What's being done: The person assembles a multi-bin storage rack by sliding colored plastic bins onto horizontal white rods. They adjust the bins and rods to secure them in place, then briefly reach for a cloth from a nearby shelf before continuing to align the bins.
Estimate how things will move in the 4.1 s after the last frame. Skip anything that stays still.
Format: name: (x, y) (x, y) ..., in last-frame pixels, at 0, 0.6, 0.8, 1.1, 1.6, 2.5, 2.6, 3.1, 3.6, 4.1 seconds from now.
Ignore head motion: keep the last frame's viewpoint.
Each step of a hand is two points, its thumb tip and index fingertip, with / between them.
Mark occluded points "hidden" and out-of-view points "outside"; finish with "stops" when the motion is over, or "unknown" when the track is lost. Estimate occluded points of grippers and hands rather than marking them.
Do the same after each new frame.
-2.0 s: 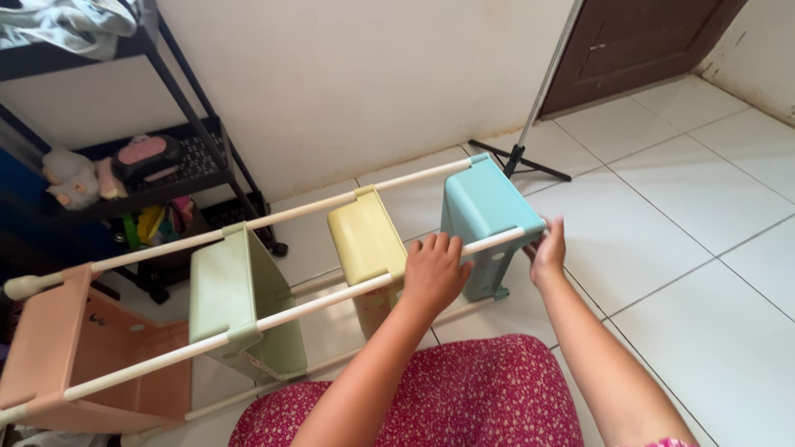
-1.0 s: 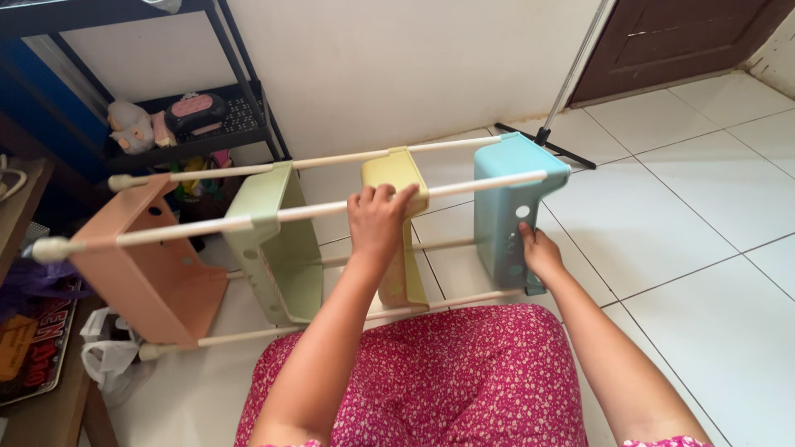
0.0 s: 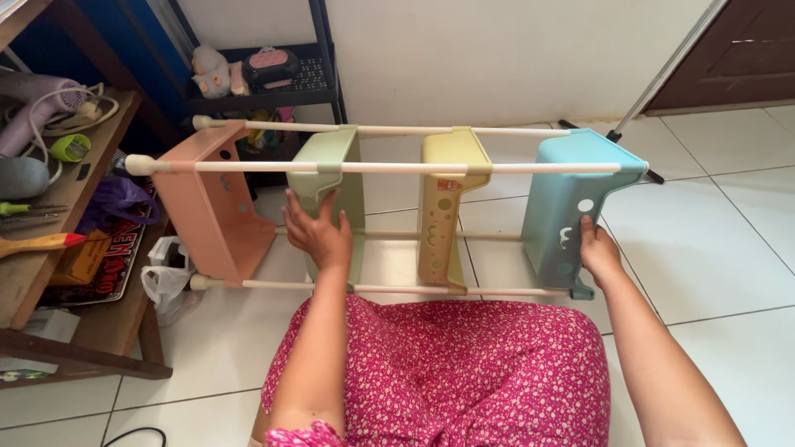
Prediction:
pastel four-bin storage rack with white rods: (385, 214) (391, 219) (408, 218) (423, 222) (421, 226) (409, 219) stops
left hand: (339, 217)/(329, 194) (320, 199)/(329, 164) (335, 194)/(346, 160) (359, 190)/(370, 158) (365, 195)/(375, 165) (368, 180)/(367, 163) (397, 179)/(399, 165) (556, 256)/(535, 249) (548, 261)/(520, 262) (548, 259)/(520, 262)
right hand: (587, 217)/(580, 238) (623, 185)/(623, 199) (659, 177)/(658, 196) (671, 186)/(670, 203) (609, 222)/(624, 216) (594, 238)/(604, 234) (594, 238)/(604, 233) (597, 236)/(605, 234) (601, 235)/(611, 232) (618, 238)/(644, 235)

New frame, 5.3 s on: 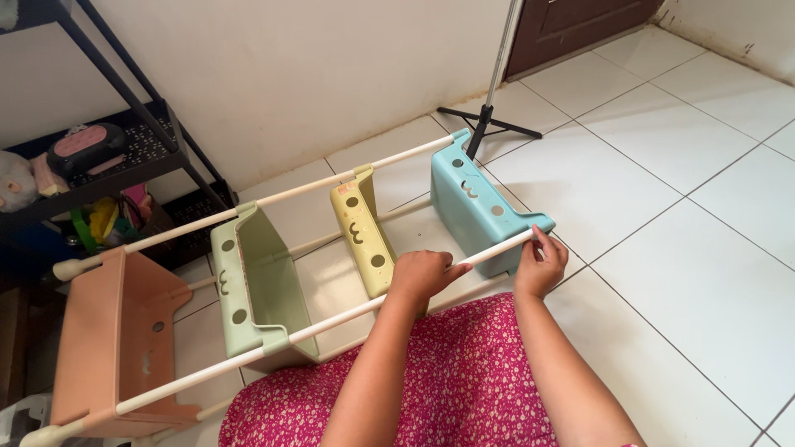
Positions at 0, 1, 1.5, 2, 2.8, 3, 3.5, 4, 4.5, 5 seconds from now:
left hand: (469, 266)/(442, 276) (469, 268)/(444, 276) (469, 269)/(461, 263) (466, 269)/(476, 258) (467, 271)/(477, 257) (468, 272)/(478, 257) (469, 269)/(477, 255) (467, 268)/(476, 255) (469, 267)/(466, 253) (469, 268)/(459, 261)
right hand: (529, 240)/(535, 226) (527, 239)/(533, 224) (529, 237)/(534, 226) (534, 240)/(537, 226) (536, 239)/(534, 224) (536, 240)/(535, 222) (536, 238)/(537, 223) (528, 238)/(535, 226) (529, 242)/(542, 223) (524, 229)/(557, 223)

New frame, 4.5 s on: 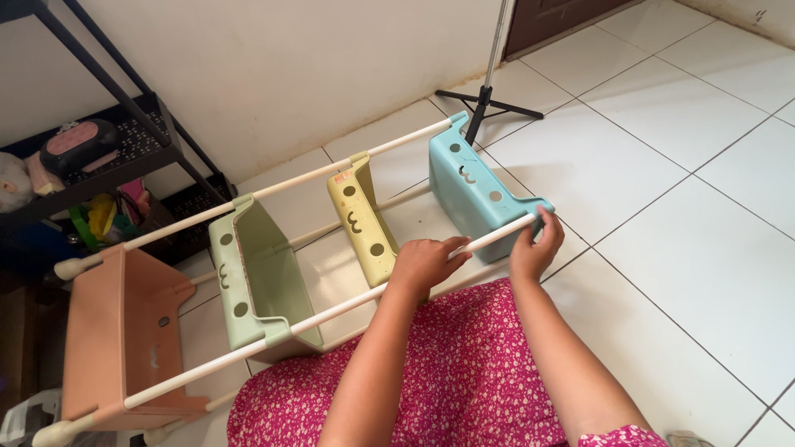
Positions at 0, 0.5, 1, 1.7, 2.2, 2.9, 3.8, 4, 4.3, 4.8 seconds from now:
left hand: (469, 254)/(465, 241) (469, 255)/(459, 248) (469, 254)/(458, 251) (465, 254)/(447, 256) (432, 278)/(422, 250) (418, 283)/(418, 260) (417, 279)/(412, 259) stops
right hand: (530, 227)/(542, 208) (524, 214)/(558, 208) (507, 216)/(550, 206) (499, 220)/(558, 211) (498, 220)/(558, 211) (508, 220)/(553, 205) stops

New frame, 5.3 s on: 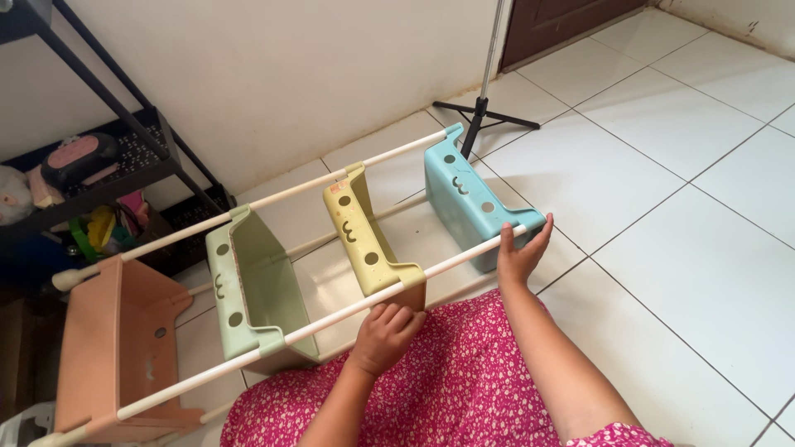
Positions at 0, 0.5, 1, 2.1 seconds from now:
pastel four-bin storage rack with white rods: (302, 269) (305, 268) (305, 270) (344, 302)
left hand: (412, 319)/(420, 310) (400, 309)/(402, 295) (353, 285)/(373, 263) (380, 224)/(385, 204)
right hand: (504, 225)/(551, 215) (509, 224)/(547, 221) (499, 212)/(538, 204) (560, 160)/(609, 149)

